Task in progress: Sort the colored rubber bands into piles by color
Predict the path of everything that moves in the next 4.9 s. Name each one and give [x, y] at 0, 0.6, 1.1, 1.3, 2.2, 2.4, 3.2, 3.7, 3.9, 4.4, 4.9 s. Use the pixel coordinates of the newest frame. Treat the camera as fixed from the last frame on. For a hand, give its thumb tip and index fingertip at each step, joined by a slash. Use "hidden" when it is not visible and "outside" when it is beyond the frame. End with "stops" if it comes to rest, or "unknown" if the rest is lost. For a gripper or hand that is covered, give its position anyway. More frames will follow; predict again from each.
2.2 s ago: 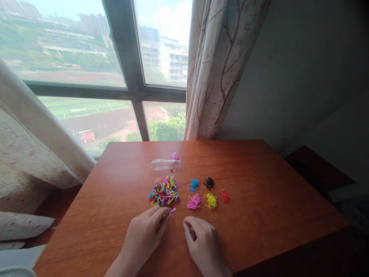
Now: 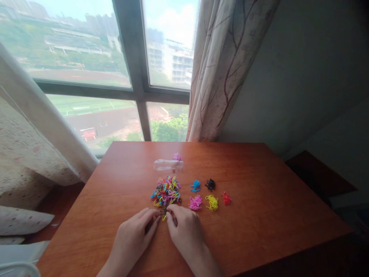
black rubber band: [164, 211] [164, 210] [211, 185] [210, 186] hidden hidden hidden hidden hidden hidden hidden
left hand: [157, 218]/[159, 220] [156, 218]/[159, 219] [157, 219]/[159, 221] [157, 218]/[159, 221] [155, 217]/[158, 215] [156, 215]/[159, 213] [206, 182]/[207, 184] [183, 191]/[185, 191] [165, 206]/[168, 205] [163, 221]/[163, 218] [161, 222]/[163, 225]
right hand: [171, 215]/[167, 214] [171, 213]/[166, 214] [215, 188]/[213, 188] [215, 189]/[213, 187] [190, 225]/[184, 228] [184, 231]/[179, 235] [182, 234]/[179, 238] [183, 234]/[178, 237] [183, 230]/[177, 232] [179, 221]/[174, 218] [176, 224]/[171, 221]

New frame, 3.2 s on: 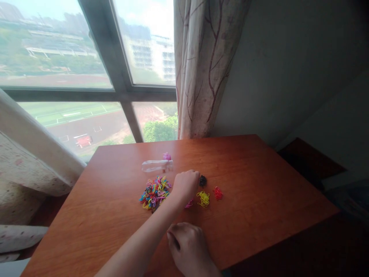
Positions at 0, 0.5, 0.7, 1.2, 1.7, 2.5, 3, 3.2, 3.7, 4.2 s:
yellow rubber band: [154, 221] [154, 221] [154, 221] [154, 221] [157, 225] [160, 223] [200, 203] hidden hidden hidden
left hand: [196, 180]/[198, 182] [171, 191]/[174, 192] [153, 209]/[156, 207] [153, 224]/[153, 222] [151, 226]/[153, 228] [152, 227]/[155, 227] [153, 226]/[155, 228] [153, 227]/[155, 228] [153, 227]/[154, 229] [150, 224]/[153, 223]
right hand: [173, 235]/[170, 239] [174, 235]/[169, 239] [174, 231]/[168, 234] [169, 222]/[164, 220] [166, 226]/[161, 223] [169, 226]/[167, 235] [203, 206]/[203, 210] [204, 205]/[204, 209] [196, 210]/[194, 215] [168, 217]/[165, 214]

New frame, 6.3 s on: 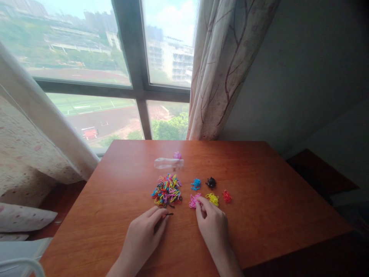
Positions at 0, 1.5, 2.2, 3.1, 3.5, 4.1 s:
red rubber band: [180, 199] [180, 199] [179, 201] [231, 200] [227, 198] hidden
left hand: [165, 218]/[168, 218] [165, 201]/[168, 199] [158, 213]/[163, 211] [157, 213]/[162, 211] stops
right hand: [200, 203]/[195, 201] [184, 222]/[178, 220] [183, 207]/[179, 206] [234, 203]/[231, 203] [229, 202]/[226, 201] [191, 219]/[185, 218]

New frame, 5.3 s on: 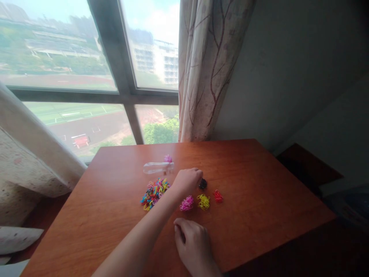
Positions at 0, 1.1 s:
left hand: [201, 181]/[200, 173] [139, 211]/[142, 207]
right hand: [181, 227]/[174, 229] [170, 217]/[172, 201]

